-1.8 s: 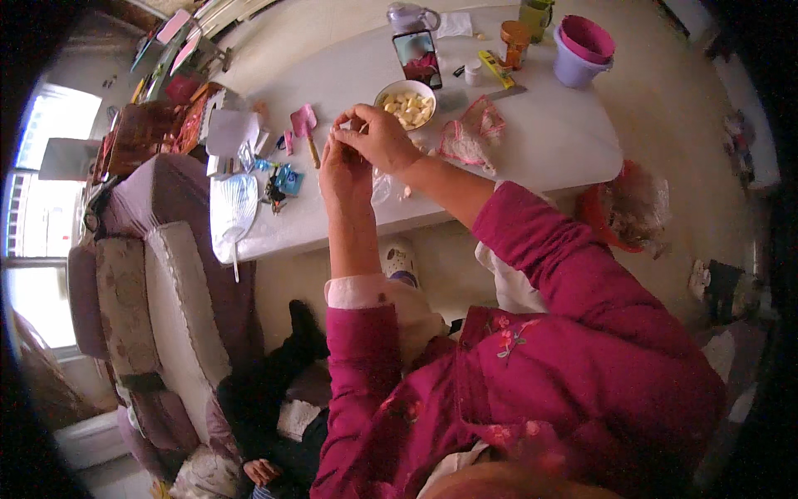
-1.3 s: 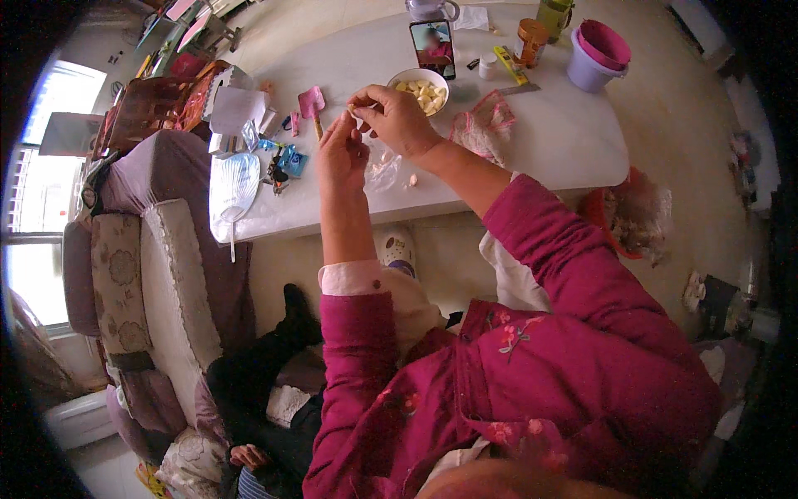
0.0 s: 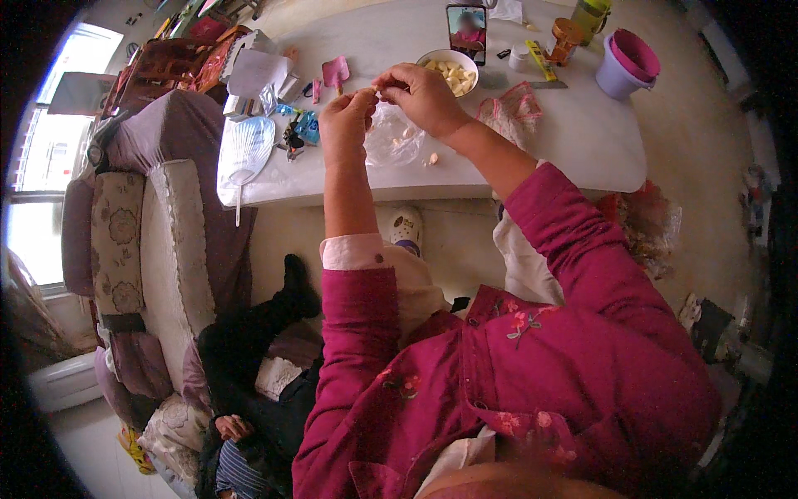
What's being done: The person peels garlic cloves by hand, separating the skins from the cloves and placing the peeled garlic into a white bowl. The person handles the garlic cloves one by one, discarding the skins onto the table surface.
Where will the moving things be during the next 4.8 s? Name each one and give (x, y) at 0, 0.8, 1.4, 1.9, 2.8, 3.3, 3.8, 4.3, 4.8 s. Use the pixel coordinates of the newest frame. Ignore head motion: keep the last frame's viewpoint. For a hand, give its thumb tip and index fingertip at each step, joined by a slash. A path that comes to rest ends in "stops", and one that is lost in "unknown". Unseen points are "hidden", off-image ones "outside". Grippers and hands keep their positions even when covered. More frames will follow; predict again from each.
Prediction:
left hand: (370, 89)/(373, 96) (371, 86)/(371, 86) (371, 91)/(371, 94) (368, 90)/(370, 93) (379, 93)/(371, 87) (382, 89)/(373, 87) (368, 84)/(369, 79) stops

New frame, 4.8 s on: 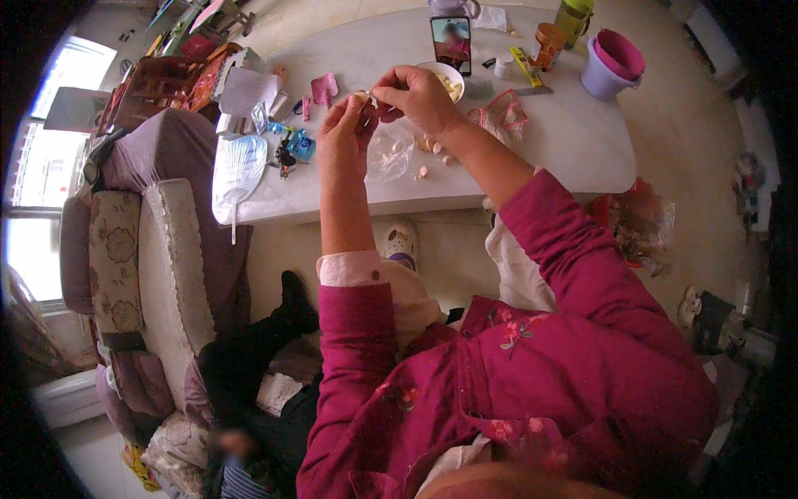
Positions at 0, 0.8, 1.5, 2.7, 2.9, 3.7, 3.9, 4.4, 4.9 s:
garlic clove: (363, 96) (359, 94) (370, 97) (364, 102) (366, 103) (367, 104) (366, 101) (363, 93) (316, 101)
left hand: (352, 99)/(359, 95) (353, 98)/(355, 92) (366, 102)/(362, 96) (365, 106)/(360, 101) (367, 108)/(360, 102) (366, 107)/(361, 102) (362, 112)/(359, 106) (354, 97)/(361, 87) (316, 100)/(325, 113)
right hand: (377, 91)/(377, 94) (378, 92)/(377, 90) (375, 97)/(372, 98) (374, 98)/(371, 101) (374, 100)/(373, 102) (377, 98)/(372, 103) (370, 103)/(369, 105) (379, 88)/(377, 86) (565, 115)/(562, 113)

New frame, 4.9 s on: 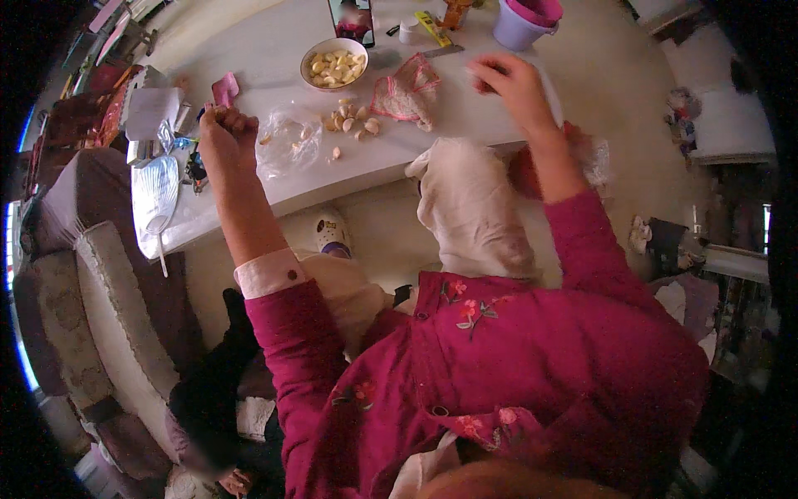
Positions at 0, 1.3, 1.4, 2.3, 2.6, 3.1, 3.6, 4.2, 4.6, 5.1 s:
garlic clove: (208, 109) hidden hidden (275, 80) (279, 77) (267, 86) (269, 87) (271, 91) (276, 86) hidden
left hand: (208, 107)/(219, 119) (256, 89)/(276, 93) (266, 87)/(287, 81) (258, 83)/(275, 76) (272, 84)/(276, 80) (267, 89)/(273, 90) (265, 92)/(271, 91) (256, 93)/(271, 89) (270, 90)/(277, 88) (266, 91)/(278, 98)
right hand: (475, 67)/(472, 65) (441, 43)/(430, 35) (360, 55)/(352, 57) (283, 62)/(283, 86) (282, 65)/(293, 87) (270, 79)/(279, 101) (276, 77)/(282, 104) (277, 74)/(292, 96) (282, 71)/(297, 97) (285, 66)/(300, 92)

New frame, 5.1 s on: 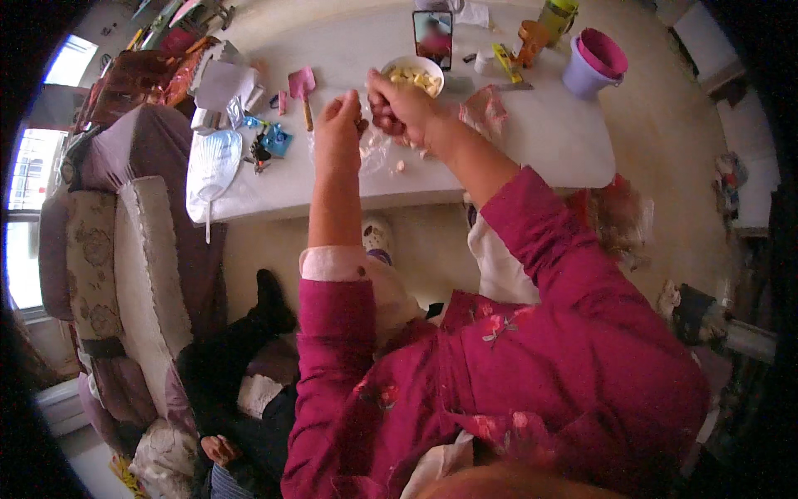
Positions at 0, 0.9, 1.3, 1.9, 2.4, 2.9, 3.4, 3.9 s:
left hand: (349, 91)/(360, 100) (345, 96)/(348, 99) (377, 89)/(375, 87) (324, 127)/(319, 129) (351, 122)/(351, 114) (362, 123)/(350, 116) (355, 112)/(342, 117) (349, 93)/(343, 92)
right hand: (371, 72)/(383, 100) (434, 127)/(435, 123) (399, 75)/(385, 96) (402, 72)/(391, 82) (420, 63)/(409, 73) (428, 60)/(417, 70) (436, 64)/(426, 74) (640, 181)/(636, 184)

